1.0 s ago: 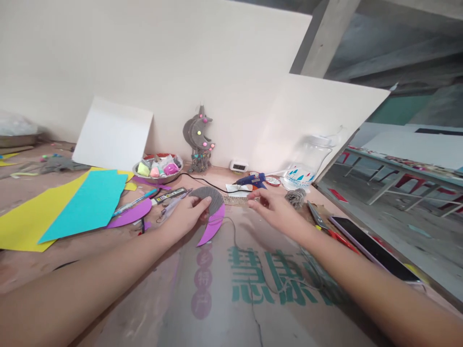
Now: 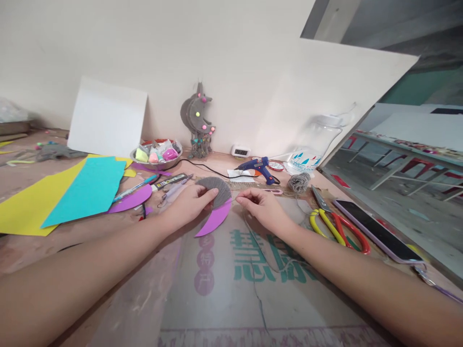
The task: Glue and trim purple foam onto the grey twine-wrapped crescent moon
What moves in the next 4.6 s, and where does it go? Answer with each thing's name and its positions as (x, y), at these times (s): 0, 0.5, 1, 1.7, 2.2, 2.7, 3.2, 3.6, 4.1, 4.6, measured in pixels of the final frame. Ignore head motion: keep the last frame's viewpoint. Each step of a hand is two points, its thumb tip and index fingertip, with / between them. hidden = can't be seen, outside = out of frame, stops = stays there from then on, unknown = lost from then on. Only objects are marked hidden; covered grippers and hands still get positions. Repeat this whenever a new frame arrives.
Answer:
purple crescent partly wrapped in grey twine: (221, 200) (224, 203) (226, 205) (232, 207) (227, 203) (227, 202) (227, 201) (227, 201) (228, 202) (229, 205)
grey twine strand: (250, 232) (250, 233) (251, 232) (253, 236) (256, 247) (257, 247) (258, 246) (256, 241) (260, 238) (260, 237)
left hand: (220, 190)/(210, 207) (222, 192)/(211, 210) (225, 195)/(212, 210) (230, 211)/(218, 217) (226, 199)/(213, 211) (226, 198)/(214, 211) (227, 198)/(214, 211) (225, 198)/(213, 210) (227, 199)/(213, 210) (226, 202)/(214, 212)
right hand: (238, 198)/(238, 201) (239, 198)/(239, 201) (244, 191)/(236, 193) (240, 197)/(240, 202) (244, 212)/(228, 209) (242, 215)/(224, 210) (244, 212)/(227, 207) (246, 207)/(236, 203) (240, 201)/(240, 191) (244, 196)/(242, 190)

